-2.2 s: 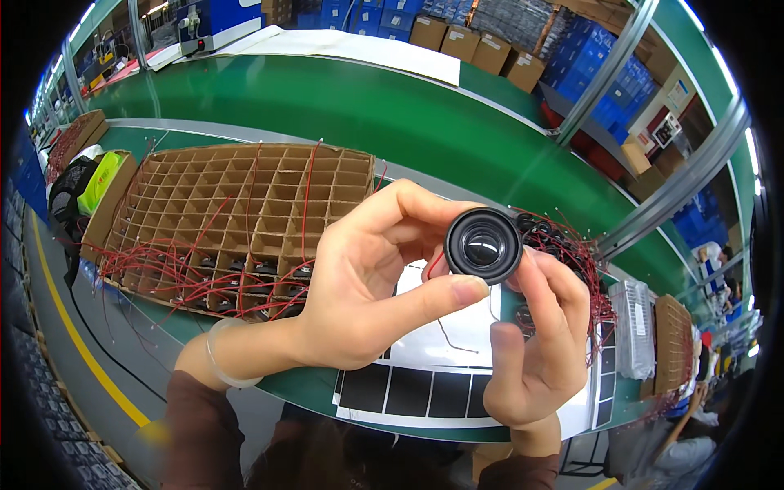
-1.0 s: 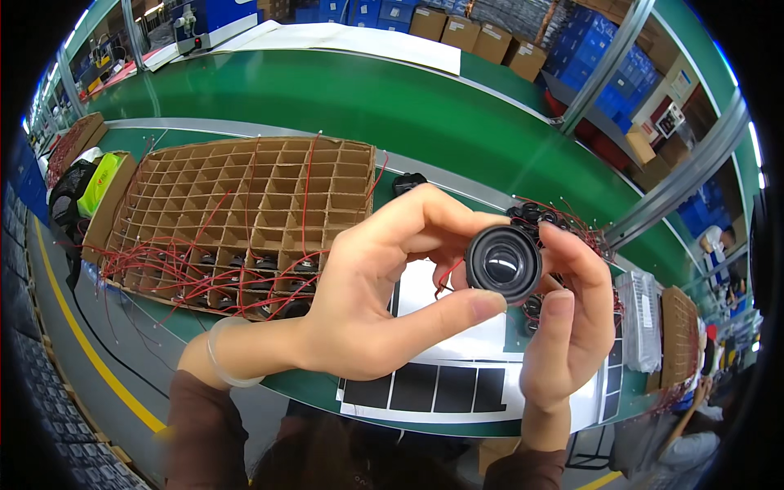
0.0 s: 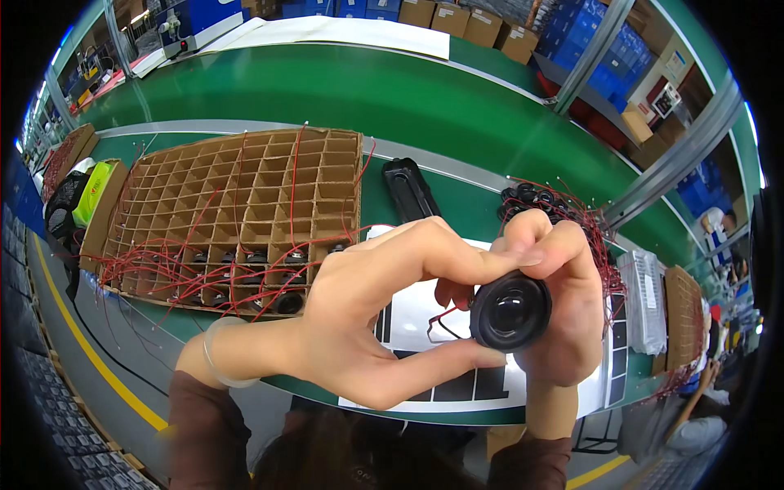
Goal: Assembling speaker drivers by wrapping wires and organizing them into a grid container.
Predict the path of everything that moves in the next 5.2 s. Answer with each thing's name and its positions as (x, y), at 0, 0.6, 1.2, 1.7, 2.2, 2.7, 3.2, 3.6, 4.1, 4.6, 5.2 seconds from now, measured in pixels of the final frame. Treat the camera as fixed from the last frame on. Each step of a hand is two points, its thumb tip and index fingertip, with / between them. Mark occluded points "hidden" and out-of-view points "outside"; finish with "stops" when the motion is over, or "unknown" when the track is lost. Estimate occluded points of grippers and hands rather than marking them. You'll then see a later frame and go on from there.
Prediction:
round black speaker driver with red wire: (510, 311) (510, 281) (515, 318) (502, 284) (501, 302) (498, 283) (492, 308) (505, 309) (523, 311) (513, 277) (524, 287)
left hand: (470, 363)/(491, 263) (473, 334)/(494, 235) (482, 308)/(499, 278) (460, 263)/(471, 224) (464, 270)/(479, 238) (461, 264)/(478, 235) (459, 276)/(462, 262) (466, 303)/(473, 281) (476, 321)/(490, 270) (495, 292)/(524, 259) (492, 324)/(532, 261)
right hand: (565, 296)/(531, 268) (489, 333)/(524, 231) (503, 397)/(514, 285) (458, 336)/(505, 233) (478, 333)/(500, 257) (452, 323)/(512, 234) (451, 354)/(506, 268) (458, 350)/(515, 268) (460, 357)/(531, 265) (457, 336)/(519, 243) (476, 370)/(531, 253)

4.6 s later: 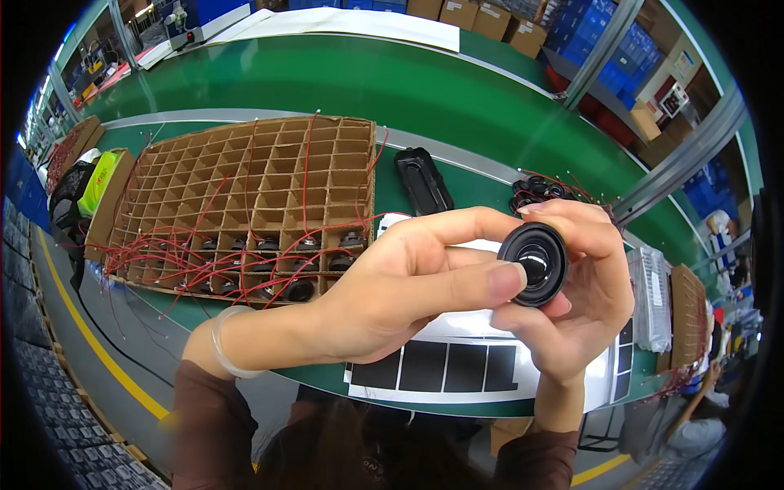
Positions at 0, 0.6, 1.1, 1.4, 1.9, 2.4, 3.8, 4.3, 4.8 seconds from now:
round black speaker driver with red wire: (533, 263) (545, 273) (532, 275) (536, 294) (528, 288) (536, 281) (484, 361) (502, 338) (507, 311)
left hand: (519, 276)/(543, 247) (517, 307)/(551, 248) (517, 277)/(538, 254) (512, 286)/(538, 265) (507, 284)/(530, 257) (515, 286)/(527, 241) (483, 370)/(492, 355) (491, 326)/(498, 337) (500, 291)/(522, 302)
right hand: (477, 322)/(538, 230) (499, 354)/(550, 240) (572, 248)/(511, 220) (572, 250)/(518, 261) (565, 248)/(509, 253) (590, 305)/(520, 218) (517, 384)/(522, 379) (558, 375)/(558, 371) (565, 326)/(569, 311)

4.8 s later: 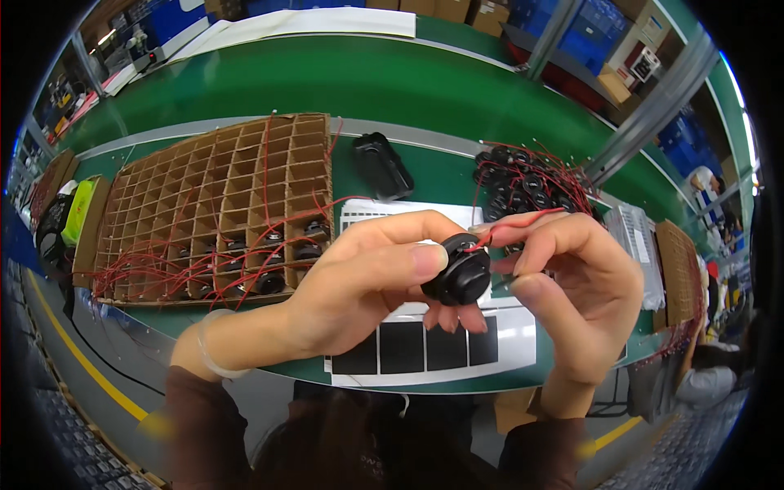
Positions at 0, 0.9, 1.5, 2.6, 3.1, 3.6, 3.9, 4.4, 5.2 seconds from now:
round black speaker driver with red wire: (458, 271) (466, 244) (464, 246) (450, 237) (458, 214) (435, 196) (132, 102) (118, 162) hidden
left hand: (441, 247)/(478, 262) (440, 237)/(472, 220) (450, 233)/(480, 231) (429, 203)/(473, 260) (460, 257)/(455, 198) (436, 219)/(420, 173) (145, 101)/(127, 108) (127, 163)/(111, 166) (124, 166)/(116, 167)
right hand: (524, 280)/(529, 264) (509, 267)/(510, 247) (508, 261)/(517, 253) (555, 223)/(519, 176) (520, 205)/(503, 153) (531, 193)/(530, 165) (535, 178)/(528, 161) (476, 191)/(473, 179) (472, 209)/(469, 201)

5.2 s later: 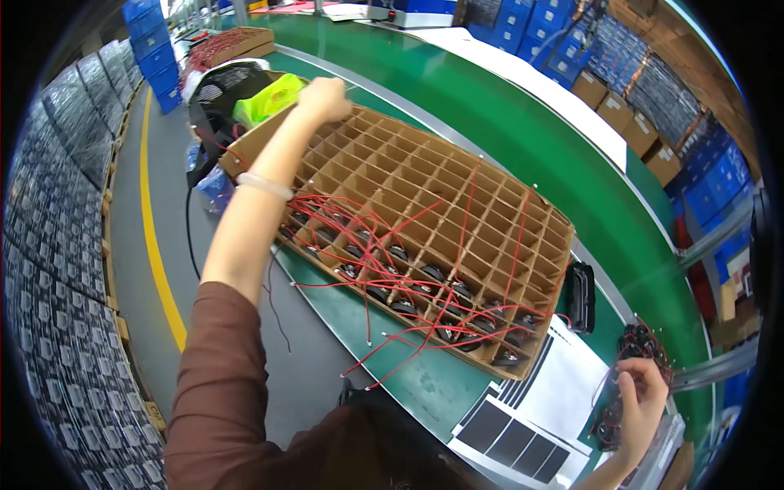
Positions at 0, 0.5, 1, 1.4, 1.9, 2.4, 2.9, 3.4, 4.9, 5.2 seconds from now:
round black speaker driver with red wire: hidden hidden hidden hidden (648, 361) (592, 401) (535, 458) (502, 424) hidden (519, 428)
left hand: (346, 103)/(334, 97) (505, 436)/(535, 422) (528, 458)/(546, 442) (536, 447)/(544, 429) (546, 437)/(553, 424) (585, 391)/(584, 407) (523, 469)/(535, 456) (493, 434)/(507, 406) (501, 442)/(518, 416) (513, 434)/(526, 406)
right hand: (623, 377)/(624, 370) (671, 345)/(675, 339) (601, 410)/(609, 406) (626, 386)/(624, 389) (658, 353)/(654, 356) (599, 455)/(590, 458) outside (553, 339)/(554, 335) (573, 342)/(582, 332) (565, 343)/(568, 336)

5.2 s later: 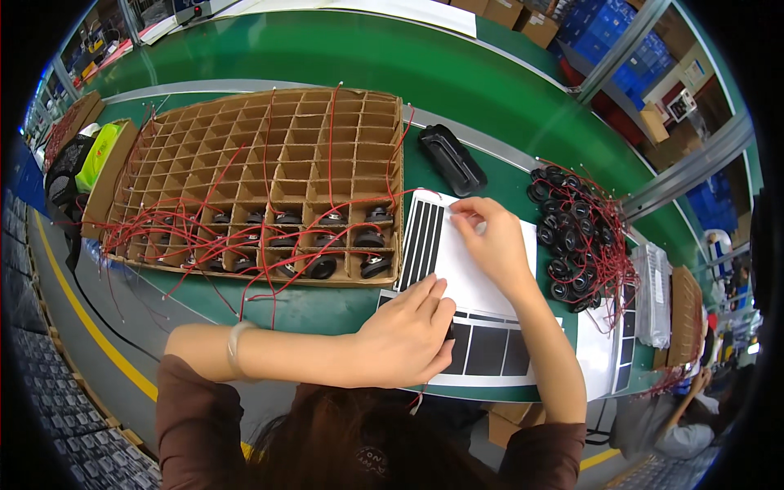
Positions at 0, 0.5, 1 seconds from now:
left hand: (445, 344)/(441, 308) (446, 369)/(443, 335) (453, 350)/(449, 315)
right hand: (460, 219)/(462, 211) (478, 206)/(479, 201) (475, 211)/(476, 201)

